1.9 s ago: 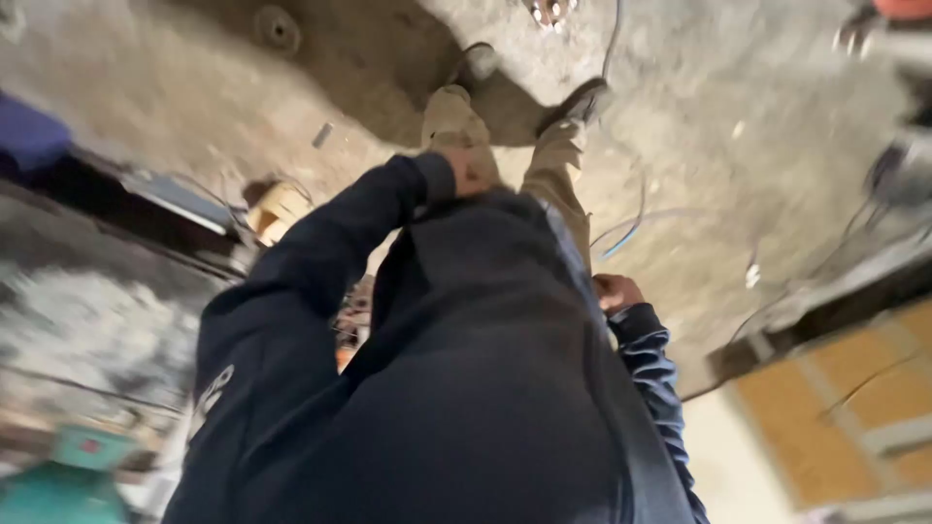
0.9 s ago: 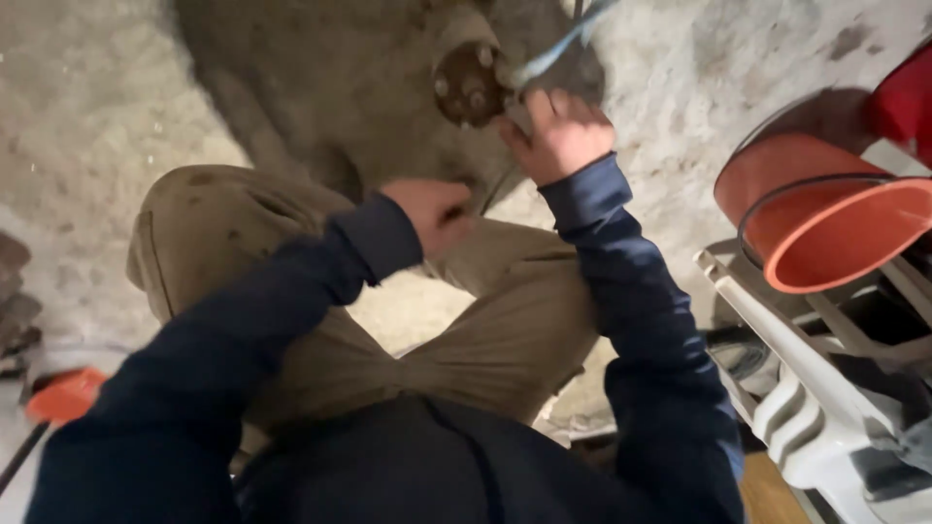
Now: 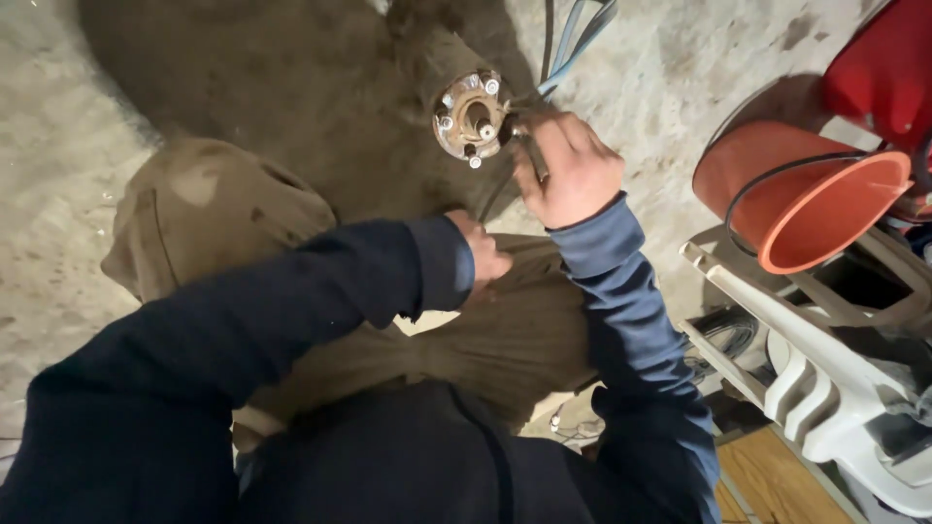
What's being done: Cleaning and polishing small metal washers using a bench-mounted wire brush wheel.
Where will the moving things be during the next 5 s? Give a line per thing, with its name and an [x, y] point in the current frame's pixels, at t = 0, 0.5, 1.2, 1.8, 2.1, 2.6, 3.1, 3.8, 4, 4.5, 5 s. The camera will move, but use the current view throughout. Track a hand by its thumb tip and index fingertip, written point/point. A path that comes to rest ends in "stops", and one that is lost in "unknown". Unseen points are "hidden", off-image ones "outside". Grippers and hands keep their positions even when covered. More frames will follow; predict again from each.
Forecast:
small steel hex nut: [518, 130] [515, 135] [446, 112] [375, 89] [386, 108] [415, 117] [420, 118] [434, 126] hidden hidden hidden
left hand: [486, 296]/[481, 267] [483, 293]/[482, 262] [464, 137]/[500, 153] [357, 34]/[412, 29] [332, 40]/[433, 45] [378, 53]/[466, 62] [395, 64]/[471, 68] [420, 71]/[491, 81] [419, 75]/[491, 84] [409, 82]/[479, 83] [427, 88]/[466, 122]
right hand: [520, 147]/[519, 114] [495, 146]/[531, 130] [484, 193]/[495, 165] [426, 164]/[446, 169] [430, 190]/[446, 181] [432, 180]/[463, 175] [443, 183]/[453, 169] [445, 173]/[466, 162] [464, 190]/[452, 170] [465, 172]/[465, 168] [545, 185]/[549, 151]

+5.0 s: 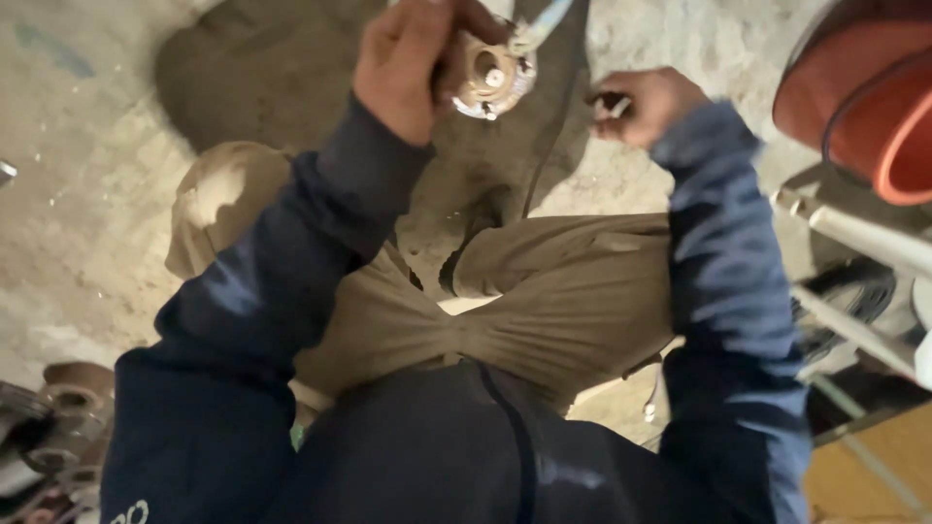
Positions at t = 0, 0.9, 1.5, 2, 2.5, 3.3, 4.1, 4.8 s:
left hand: [431, 4]/[485, 47] [354, 251]/[372, 248] [420, 139]/[423, 140] outside/[562, 19] outside outside outside outside

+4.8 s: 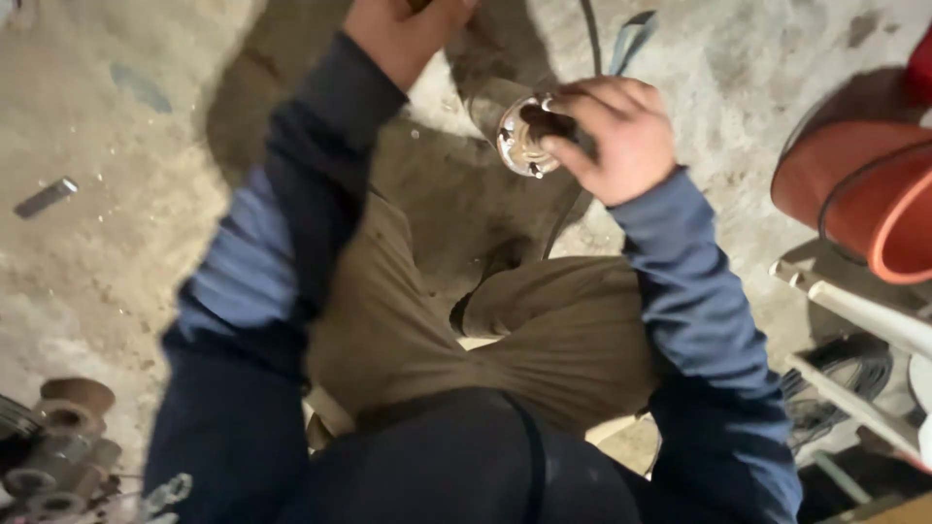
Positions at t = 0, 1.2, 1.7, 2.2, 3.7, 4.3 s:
left hand: outside/[465, 12] [365, 158]/[358, 141] [316, 63]/[336, 98] [459, 11]/[489, 18] [562, 48]/[567, 55] [557, 30]/[557, 35]
right hand: [545, 147]/[558, 113] [552, 151]/[557, 142] [537, 147]/[538, 128] [524, 159]/[529, 140] [564, 120]/[567, 98] [559, 115]/[583, 97]

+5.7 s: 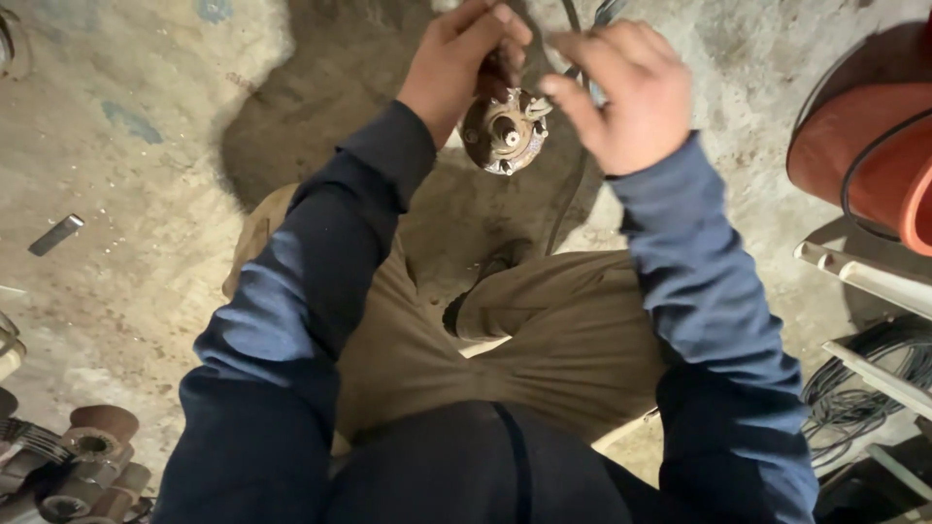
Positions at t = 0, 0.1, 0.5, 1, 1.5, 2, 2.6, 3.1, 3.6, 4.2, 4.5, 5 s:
left hand: [495, 12]/[511, 38] [490, 13]/[506, 39] [503, 19]/[512, 44] [508, 20]/[514, 35] [545, 65]/[545, 94] [531, 36]/[541, 59] [545, 44]/[549, 65] [548, 53]/[550, 65] [544, 55]/[542, 72] [503, 22]/[512, 48] [497, 11]/[502, 49] [516, 31]/[511, 64]
right hand: [553, 87]/[564, 42] [561, 108]/[577, 95] [524, 144]/[547, 126] [525, 139]/[553, 128] [547, 125]/[562, 113] [499, 192]/[512, 168] [510, 175]/[516, 162] [511, 181]/[518, 162] [516, 185]/[522, 162] [498, 136]/[511, 112] [470, 147]/[465, 126] [473, 148]/[470, 114]

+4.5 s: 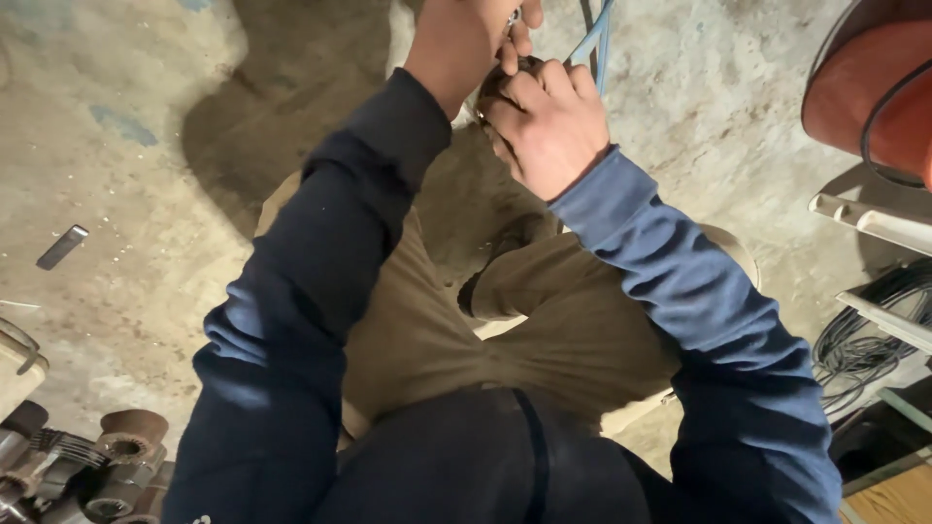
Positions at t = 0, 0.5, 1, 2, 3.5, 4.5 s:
left hand: outside/[525, 21] outside/[535, 37] outside/[527, 12] outside/[524, 22] [507, 9]/[517, 24] outside/[510, 21]
right hand: [494, 131]/[489, 108] [496, 131]/[492, 94] [560, 71]/[561, 61] [536, 73]/[544, 49] [516, 74]/[523, 51] [527, 69]/[519, 33]

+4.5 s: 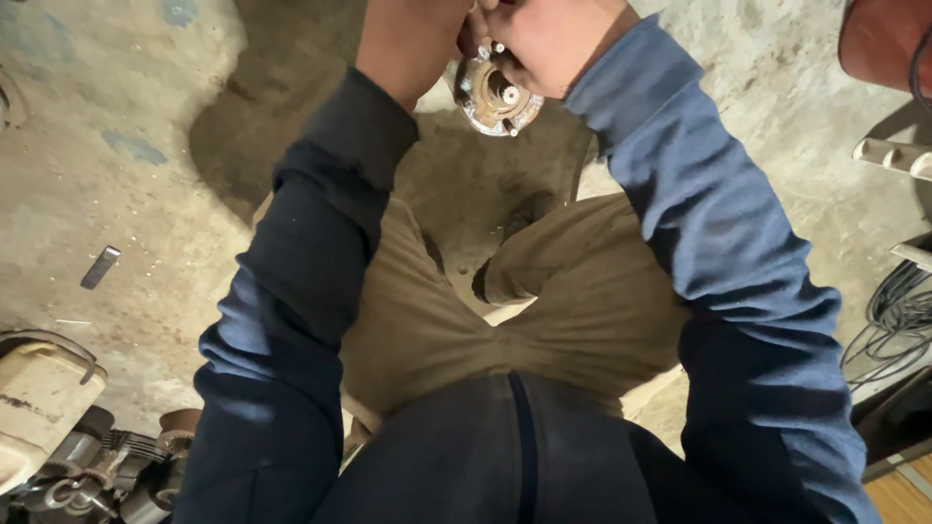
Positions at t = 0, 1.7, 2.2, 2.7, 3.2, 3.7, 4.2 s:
right hand: [505, 55]/[493, 18] [508, 54]/[490, 33] [549, 14]/[541, 4] outside [525, 20]/outside outside unknown

